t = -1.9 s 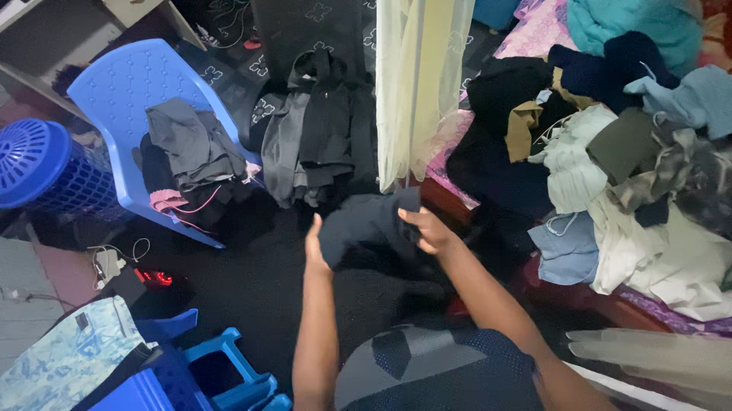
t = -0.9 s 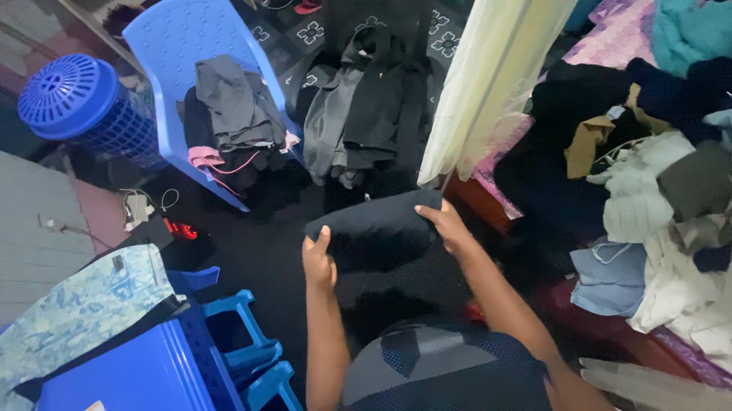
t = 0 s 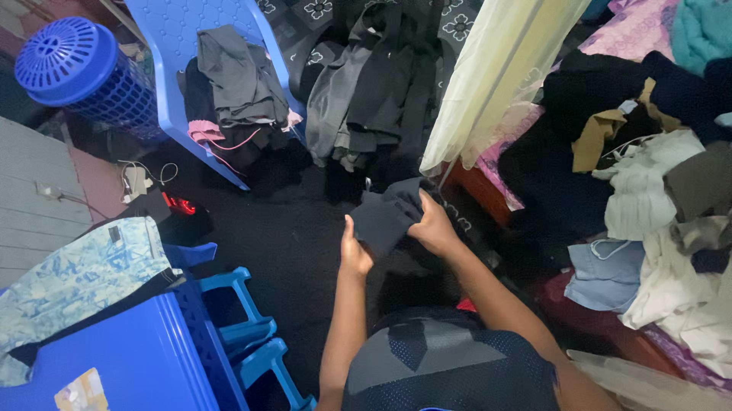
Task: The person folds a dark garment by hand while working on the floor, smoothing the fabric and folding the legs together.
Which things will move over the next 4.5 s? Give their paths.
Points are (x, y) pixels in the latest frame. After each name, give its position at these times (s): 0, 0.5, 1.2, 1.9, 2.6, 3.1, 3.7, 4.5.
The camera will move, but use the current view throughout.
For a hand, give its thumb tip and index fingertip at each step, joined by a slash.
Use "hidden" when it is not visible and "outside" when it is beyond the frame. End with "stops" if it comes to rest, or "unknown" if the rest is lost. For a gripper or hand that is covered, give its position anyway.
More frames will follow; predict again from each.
dark trousers with blue inner waistband: (387, 217) (389, 231) (395, 207) (426, 211) (367, 240) (366, 256) (371, 235) (430, 269)
left hand: (345, 217)/(373, 211) (340, 221)/(338, 195) (401, 235)/(400, 232) (356, 210)/(362, 202) (318, 216)/(328, 207) (328, 236)/(344, 237) (299, 203)/(299, 195) (411, 219)/(406, 219)
right hand: (403, 224)/(403, 191) (426, 231)/(425, 210) (411, 213)/(411, 194) (477, 193)/(487, 174) (429, 224)/(432, 213) (392, 226)/(396, 204) (416, 219)/(422, 206) (422, 233)/(424, 224)

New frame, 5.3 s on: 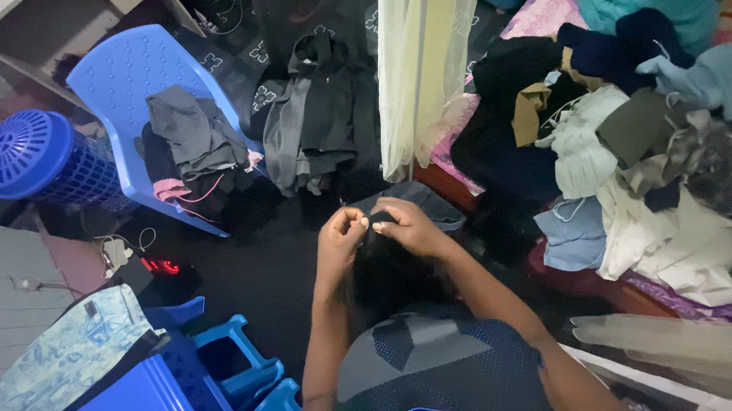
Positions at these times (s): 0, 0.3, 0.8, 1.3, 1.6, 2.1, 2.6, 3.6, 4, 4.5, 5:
dark trousers with blue inner waistband: (391, 263) (395, 269) (396, 265) (393, 250) (395, 251) (400, 253) (401, 255) (407, 261) (422, 259) (411, 224) (385, 200)
left hand: (367, 221)/(365, 225) (360, 217)/(359, 221) (361, 227)/(359, 229) (354, 216)/(354, 219) (358, 204)/(357, 206) (370, 219)/(372, 206) (378, 221)/(383, 223) (397, 235)/(395, 228) (407, 234)/(406, 226) (355, 206)/(354, 201) (359, 192)/(364, 179)
right hand: (375, 229)/(375, 222) (365, 247)/(374, 225) (362, 241)/(378, 226) (374, 217)/(383, 207) (382, 218)/(384, 208) (389, 213)/(385, 206) (394, 218)/(389, 213) (396, 235)/(390, 227) (405, 223)/(408, 222) (517, 227)/(515, 212) (397, 210)/(399, 193)

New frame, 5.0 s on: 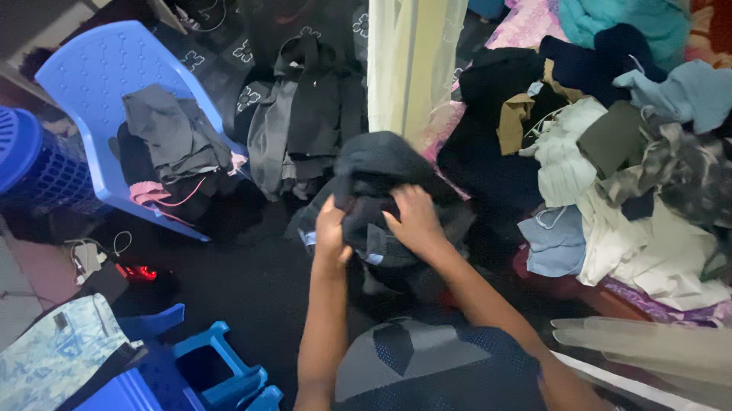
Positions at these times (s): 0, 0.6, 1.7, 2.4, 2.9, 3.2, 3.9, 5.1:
dark trousers with blue inner waistband: (375, 205) (377, 223) (364, 236) (371, 233) (402, 222) (400, 222) (403, 237) (382, 264)
left hand: (349, 198)/(354, 184) (313, 211)/(301, 211) (339, 208)/(346, 200) (319, 217)/(316, 219) (401, 246)/(394, 229) (385, 243)/(364, 244) (386, 237)/(382, 234) (382, 267)/(376, 264)
right hand: (387, 216)/(389, 199) (422, 197)/(409, 184) (392, 223)/(401, 211) (401, 202)/(399, 203) (422, 197)/(421, 197) (446, 186)/(447, 180) (422, 195)/(422, 192) (394, 243)/(399, 237)

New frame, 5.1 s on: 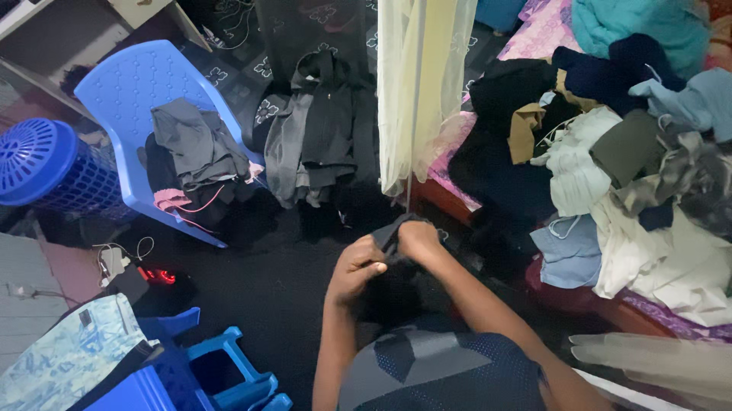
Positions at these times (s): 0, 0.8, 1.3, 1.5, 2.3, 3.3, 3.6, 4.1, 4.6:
dark trousers with blue inner waistband: (389, 268) (396, 259) (379, 253) (373, 265) (387, 273) (399, 290) (398, 292) (389, 291) (386, 291)
left hand: (387, 270)/(382, 267) (383, 241)/(374, 238) (337, 234)/(337, 249) (352, 238)/(348, 246) (366, 238)/(357, 254) (388, 256)/(375, 252) (394, 269)/(376, 259) (371, 252)/(368, 251) (371, 252)/(363, 256)
right hand: (402, 249)/(407, 243) (396, 231)/(396, 217) (418, 238)/(413, 226) (389, 245)/(385, 241) (394, 262)/(396, 260) (386, 248)/(388, 243) (389, 253)/(391, 249) (379, 256)/(383, 257) (384, 260)/(388, 260)

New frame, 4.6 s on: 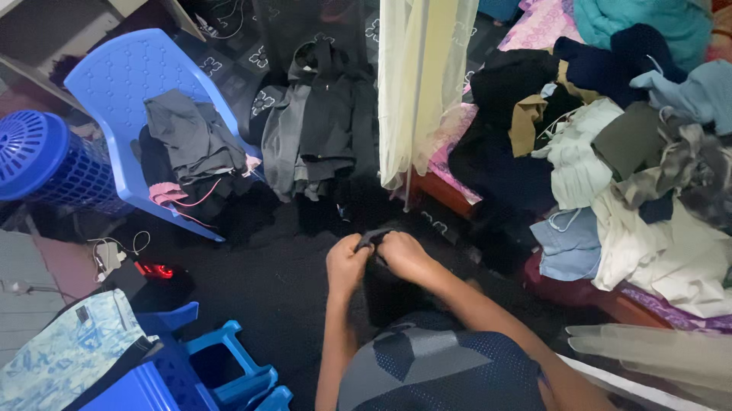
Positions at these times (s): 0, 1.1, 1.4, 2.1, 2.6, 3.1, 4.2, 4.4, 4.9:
dark trousers with blue inner waistband: (387, 285) (386, 266) (391, 259) (405, 263) (391, 261) (392, 286) (409, 294) (398, 285) (387, 278)
left hand: (372, 246)/(363, 250) (359, 242)/(352, 246) (368, 249)/(361, 244) (386, 257)/(377, 246) (367, 252)/(362, 246) (376, 253)/(371, 247) (377, 250)/(381, 264) (366, 246)/(372, 258) (360, 238)/(359, 255)
right hand: (384, 254)/(388, 254) (393, 241)/(396, 235) (401, 223)/(403, 220) (405, 225)/(406, 222) (411, 219)/(411, 212) (390, 252)/(391, 252) (383, 279)/(380, 273) (382, 269)/(380, 259) (384, 259)/(379, 249)

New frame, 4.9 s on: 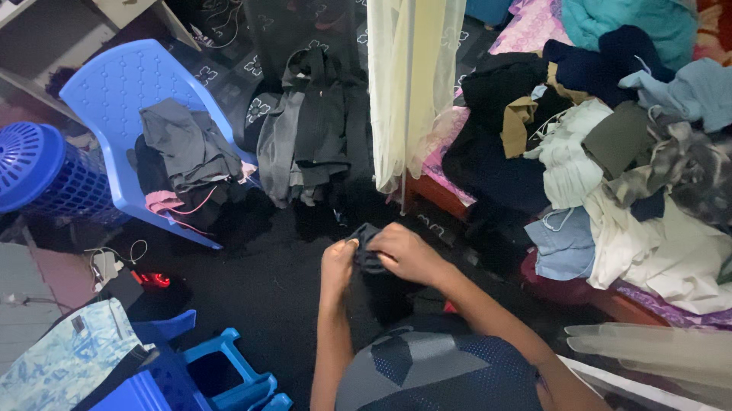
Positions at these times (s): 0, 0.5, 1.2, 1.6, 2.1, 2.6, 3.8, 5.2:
dark trousers with blue inner waistband: (383, 280) (390, 292) (383, 264) (388, 265) (396, 281) (392, 287) (396, 262) (397, 277)
left hand: (355, 240)/(355, 257) (378, 246)/(370, 262) (352, 246)/(356, 258) (360, 246)/(362, 262) (393, 258)/(373, 248) (378, 242)/(367, 235) (382, 242)/(376, 240) (394, 255)/(387, 254)
right hand: (379, 260)/(374, 251) (375, 279)/(374, 283) (382, 230)/(385, 224) (385, 233)/(392, 225) (378, 234)/(382, 220) (379, 235)/(383, 228) (397, 236)/(398, 232) (392, 234)/(390, 218)

